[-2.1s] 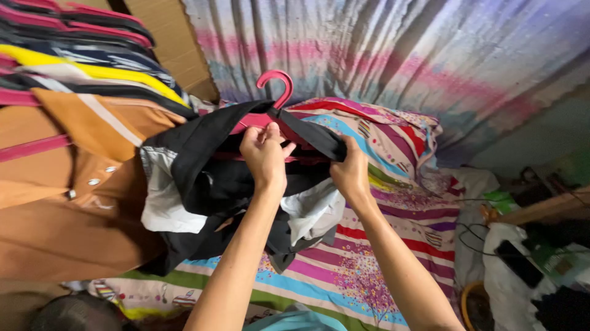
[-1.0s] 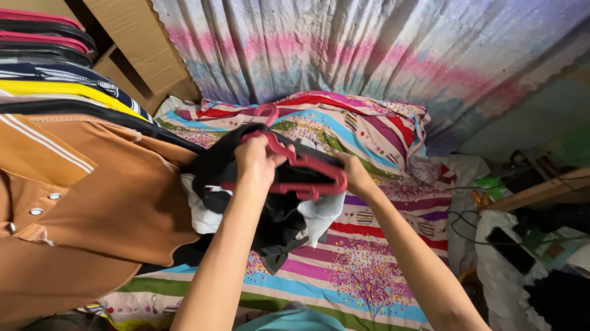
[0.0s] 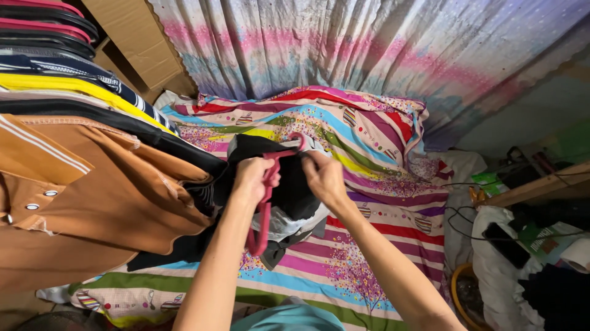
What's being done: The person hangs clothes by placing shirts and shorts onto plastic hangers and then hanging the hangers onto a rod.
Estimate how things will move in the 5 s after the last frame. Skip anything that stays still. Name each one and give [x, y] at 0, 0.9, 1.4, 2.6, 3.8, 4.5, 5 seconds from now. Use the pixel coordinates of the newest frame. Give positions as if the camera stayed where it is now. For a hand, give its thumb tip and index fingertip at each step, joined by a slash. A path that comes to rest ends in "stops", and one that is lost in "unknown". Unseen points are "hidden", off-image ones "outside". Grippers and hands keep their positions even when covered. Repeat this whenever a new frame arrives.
black shorts with white pockets: [290, 188] [297, 188] [310, 168] [323, 150] [300, 160] [306, 111] [295, 167]
pink plastic hanger: [272, 175] [262, 168] [253, 155] [319, 126] [281, 132] [236, 151] [241, 161]
left hand: [271, 159]/[269, 164] [259, 161]/[270, 172] [264, 154]/[265, 153] [329, 133]/[324, 123] [279, 133]/[287, 131] [243, 161]/[238, 156] [247, 167]/[245, 167]
right hand: [305, 158]/[304, 154] [325, 147]/[322, 145] [370, 110]/[369, 104] [282, 187]/[288, 160] [287, 177]/[288, 159] [327, 90]/[325, 80] [314, 143]/[313, 145]

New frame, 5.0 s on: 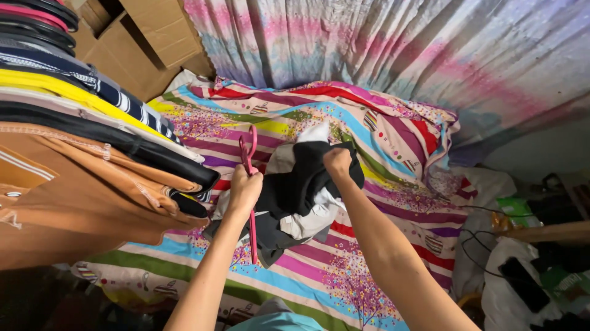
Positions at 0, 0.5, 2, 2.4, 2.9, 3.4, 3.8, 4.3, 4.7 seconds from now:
black shorts with white pockets: [309, 175] [353, 248] stops
pink plastic hanger: [250, 175] [259, 167] outside outside hidden hidden hidden hidden hidden
orange-brown polo shirt: [65, 198] [65, 198] [65, 198] [65, 198] [65, 198] [51, 210] [67, 203] [156, 202] [226, 198]
pink plastic hanger: hidden hidden outside outside outside outside outside [139, 129] [234, 148]
left hand: [257, 172]/[255, 172] [267, 150]/[261, 148] [36, 106]/[2, 86] outside outside outside outside [206, 127]/[210, 140] [275, 142]/[279, 153]
right hand: [332, 149]/[330, 151] [274, 178]/[270, 165] [126, 2]/[120, 1] outside outside [40, 157]/[28, 125] [65, 145]/[48, 120] [215, 167]/[226, 120] [311, 169]/[322, 148]

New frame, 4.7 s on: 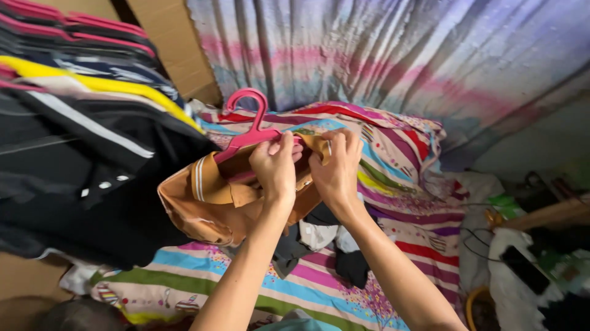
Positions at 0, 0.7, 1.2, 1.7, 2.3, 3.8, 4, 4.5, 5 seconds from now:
orange-brown polo shirt: [235, 202] [258, 203] [302, 202] [316, 204] [335, 183] [297, 203] [296, 214] [320, 201] [308, 191]
pink plastic hanger: [255, 138] [258, 141] [261, 148] [277, 146] [317, 155] [389, 156] [379, 126] [358, 96] [317, 93]
left hand: [287, 134]/[290, 144] [287, 139]/[285, 141] [285, 142]/[285, 148] [296, 137]/[299, 145] [333, 169]/[331, 175] [252, 153]/[252, 145] [290, 161]/[293, 139] [315, 119]/[319, 135] [286, 133]/[300, 143]
right hand: [317, 156]/[325, 136] [355, 141]/[353, 131] [361, 145]/[350, 133] [370, 151]/[365, 139] [381, 142]/[382, 133] [409, 180]/[400, 181] [388, 163]/[380, 162] [342, 171]/[336, 148] [344, 156]/[335, 151]

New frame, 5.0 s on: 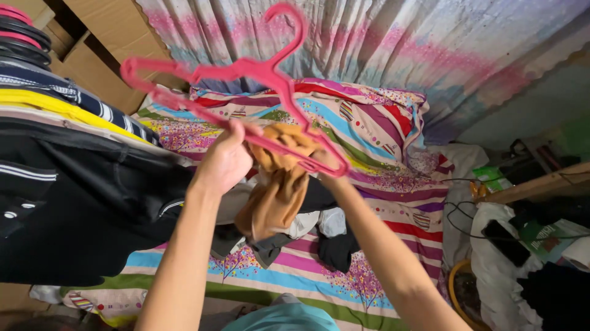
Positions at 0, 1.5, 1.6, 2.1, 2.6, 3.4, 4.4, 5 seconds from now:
pink plastic hanger: [258, 74] [210, 40] [188, 33] outside outside outside hidden hidden
black polo shirt with white trim: [69, 202] [69, 202] [69, 202] [69, 202] [69, 202] [69, 202] [68, 219] [252, 187]
black plastic hanger: hidden hidden hidden outside outside outside outside [258, 118]
left hand: [234, 122]/[251, 133] [212, 110]/[199, 104] [184, 105]/[171, 93] [77, 101]/[36, 89] [17, 141]/outside outside outside [204, 151]/[196, 146]
right hand: [315, 140]/[304, 135] [273, 115]/[267, 116] [258, 106]/[251, 107] [162, 33]/[159, 42] [36, 7]/[32, 12] outside/[8, 84] [129, 135]/[132, 111] [305, 137]/[310, 103]

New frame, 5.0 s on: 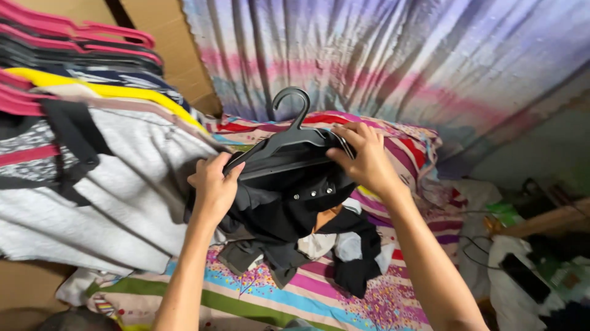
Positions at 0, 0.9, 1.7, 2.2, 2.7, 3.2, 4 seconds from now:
black polo shirt with white trim: [281, 198] [308, 196] [316, 198] [333, 200] [344, 199] [336, 209] [325, 195]
black plastic hanger: [293, 138] [323, 143] [343, 135] [326, 138] [292, 119] [295, 126] [283, 157]
left hand: [242, 164]/[235, 160] [278, 158]/[270, 153] [279, 164]/[276, 153] [292, 150]/[297, 153] [259, 145]/[265, 146] [262, 153]/[272, 157] [259, 170]/[267, 175]
right hand: [331, 156]/[336, 129] [345, 151]/[351, 126] [362, 154]/[362, 138] [354, 155]/[362, 160] [398, 146]/[393, 142] [358, 167]/[360, 159] [341, 163]/[343, 155]

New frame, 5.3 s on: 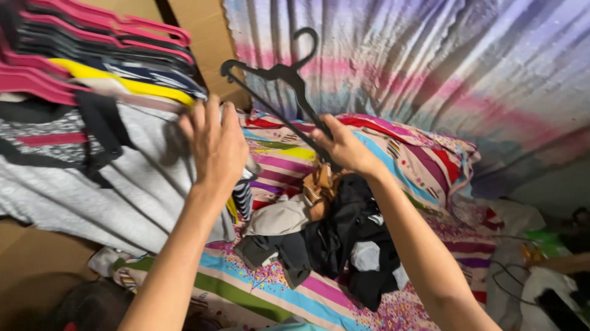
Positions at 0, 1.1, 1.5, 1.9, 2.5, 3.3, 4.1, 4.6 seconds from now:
black plastic hanger: [284, 75] outside [94, 10] [118, 17] [118, 17] hidden hidden hidden
gray shirt with black collar: [111, 179] [111, 179] [111, 179] [111, 179] [92, 182] [228, 207] [296, 209] [291, 211]
pink plastic hanger: [28, 85] [28, 85] [28, 85] [28, 85] [32, 73] [292, 141] [290, 163] [287, 166]
left hand: [236, 125]/[228, 110] [153, 132]/[123, 98] [129, 136]/[83, 110] [115, 123]/[65, 98] [121, 101]/[120, 95] [308, 140]/[317, 141] [295, 156]/[292, 158] [287, 158]/[289, 163]
right hand: [314, 133]/[316, 122] [165, 16]/[165, 11] [153, 29]/[149, 14] [154, 113]/[160, 100] [187, 116]/[183, 100] [324, 160]/[353, 132] [363, 175]/[362, 164] [367, 183]/[365, 171]

